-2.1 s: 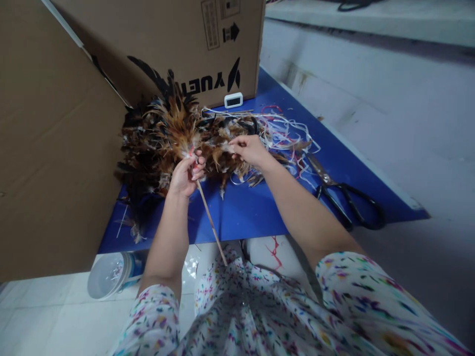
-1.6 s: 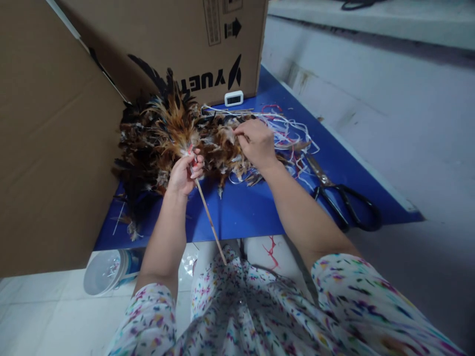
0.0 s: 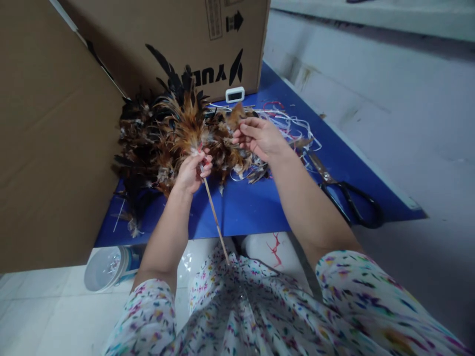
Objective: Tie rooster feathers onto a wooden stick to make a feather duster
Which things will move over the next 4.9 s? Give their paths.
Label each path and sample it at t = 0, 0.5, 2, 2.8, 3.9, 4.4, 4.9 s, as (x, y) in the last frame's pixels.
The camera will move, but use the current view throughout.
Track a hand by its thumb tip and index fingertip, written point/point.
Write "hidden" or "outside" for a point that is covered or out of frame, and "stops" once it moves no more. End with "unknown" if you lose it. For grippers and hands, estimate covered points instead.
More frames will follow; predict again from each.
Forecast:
wooden stick with feather bunch: (193, 138) (207, 144) (210, 142) (191, 133) (190, 135) (191, 132) (195, 134)
small brown feather: (236, 119) (212, 139) (213, 145) hidden hidden hidden hidden
small pale tan feather: hidden hidden hidden hidden hidden (247, 137) (227, 144)
left hand: (208, 152)/(208, 151) (217, 157)/(214, 162) (214, 153)/(213, 163) (196, 146)/(203, 146) (196, 146)/(203, 146) (196, 146)/(203, 147) (200, 147)/(208, 149)
right hand: (236, 124)/(238, 125) (213, 153)/(218, 153) (212, 160)/(213, 158) (252, 141)/(241, 137) (234, 153)/(235, 155) (250, 133)/(243, 132) (238, 136)/(233, 134)

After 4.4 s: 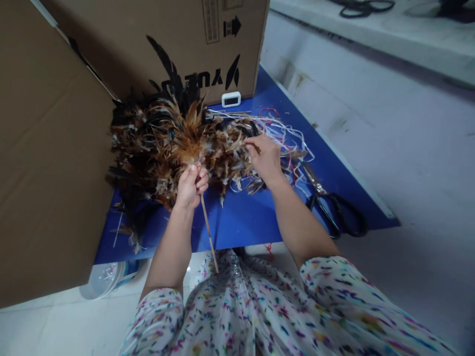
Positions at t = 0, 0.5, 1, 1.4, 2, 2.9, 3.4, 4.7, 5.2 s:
wooden stick with feather bunch: (193, 148) (197, 150) (210, 156) (210, 155) (208, 155) (215, 158) (214, 157) (205, 154) (205, 154)
small pale tan feather: (247, 150) (228, 160) (215, 170) (214, 167) hidden hidden hidden hidden hidden
short tan feather: hidden hidden hidden hidden hidden hidden (228, 165) (262, 151) hidden
left hand: (198, 163)/(205, 162) (202, 164)/(209, 164) (211, 169)/(217, 173) (211, 170)/(217, 175) (210, 171)/(205, 179) (217, 175)/(217, 180) (217, 175)/(213, 180) (210, 169)/(206, 177) (210, 169)/(206, 177)
right hand: (249, 146)/(242, 145) (240, 153)/(235, 150) (224, 163)/(217, 164) (222, 161)/(215, 162) (239, 150)/(236, 144) (219, 174)/(221, 173) (229, 168)/(229, 166) (259, 156)/(262, 155) (257, 162)/(249, 157)

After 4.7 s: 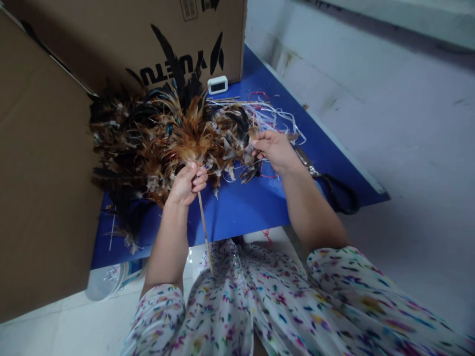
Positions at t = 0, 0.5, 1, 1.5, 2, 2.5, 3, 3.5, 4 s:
wooden stick with feather bunch: (193, 146) (192, 147) (189, 147) (189, 146) (183, 145) (175, 144) stops
curved black feather: hidden hidden (243, 126) (244, 127) (236, 131) (231, 134) hidden hidden hidden
left hand: (199, 161)/(197, 171) (200, 161)/(196, 171) (197, 160)/(195, 170) (195, 159)/(193, 170) (192, 159)/(190, 168) (183, 155)/(184, 165) stops
right hand: (249, 143)/(253, 143) (248, 150)/(239, 145) (252, 140)/(245, 138) (246, 148)/(245, 144) (249, 142)/(247, 136) (208, 152)/(206, 148) (225, 134)/(229, 136) (227, 140)/(221, 139) (217, 146)/(216, 149)

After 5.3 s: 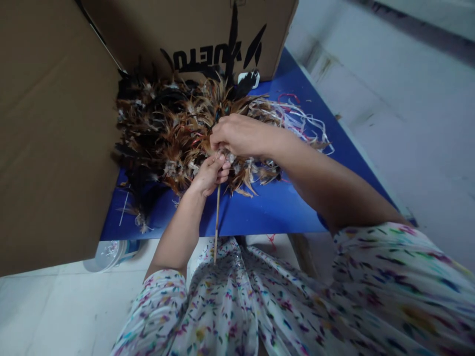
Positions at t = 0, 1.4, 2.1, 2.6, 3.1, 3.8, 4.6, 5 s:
left hand: (230, 154)/(221, 162) (224, 152)/(222, 159) (229, 153)/(224, 163) (233, 154)/(227, 160) (221, 149)/(236, 159) (225, 154)/(237, 160) (227, 151)/(226, 162) (216, 145)/(214, 157)

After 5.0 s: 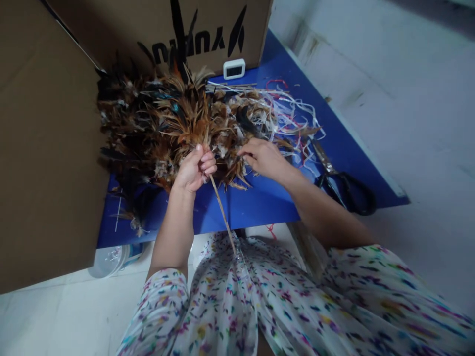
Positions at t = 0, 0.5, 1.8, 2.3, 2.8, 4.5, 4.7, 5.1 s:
wooden stick with feather bunch: (199, 134) (199, 134) (204, 135) (206, 134) (213, 137) (220, 131) (212, 132) (195, 131)
reddish brown feather tuft: (237, 150) (239, 136) (211, 135) (211, 133) hidden hidden hidden hidden
left hand: (204, 141)/(203, 154) (204, 143)/(203, 154) (202, 142)/(215, 154) (208, 142)/(211, 153) (219, 143)/(217, 157) (219, 144)/(228, 155) (217, 146)/(222, 154) (203, 141)/(205, 150)
right hand: (245, 155)/(238, 156) (243, 150)/(247, 148) (206, 152)/(214, 154) (207, 148)/(216, 152) (199, 148)/(210, 153) (204, 137)/(201, 150) (200, 140)/(199, 150) (207, 128)/(210, 136)

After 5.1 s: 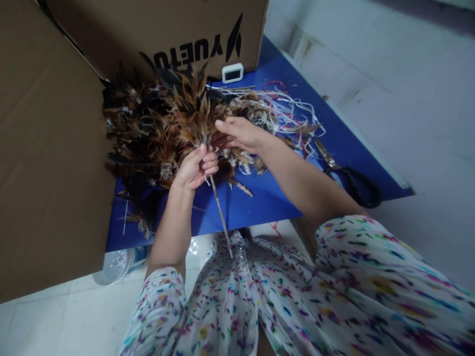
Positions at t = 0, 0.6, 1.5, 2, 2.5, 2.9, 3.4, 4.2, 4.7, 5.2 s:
wooden stick with feather bunch: (200, 133) (189, 132) (197, 133) (199, 134) (201, 135) (203, 134) (203, 134) (206, 134) (210, 134) (213, 130)
fluffy tan and grey feather tuft: hidden (234, 144) (241, 158) (245, 117) (218, 126) (214, 129) (209, 132) (210, 134) hidden hidden
left hand: (208, 142)/(210, 150) (196, 139)/(199, 147) (204, 141)/(206, 150) (208, 142)/(207, 153) (207, 143)/(211, 153) (205, 143)/(211, 151) (203, 141)/(209, 152) (212, 143)/(212, 154) (218, 146)/(216, 156) (210, 147)/(221, 151)
right hand: (212, 129)/(215, 137) (235, 146)/(235, 148) (241, 154)/(242, 156) (239, 136)/(249, 129) (212, 139)/(222, 142) (209, 145)/(222, 147) (206, 150)/(214, 151) (210, 149)/(216, 150) unknown

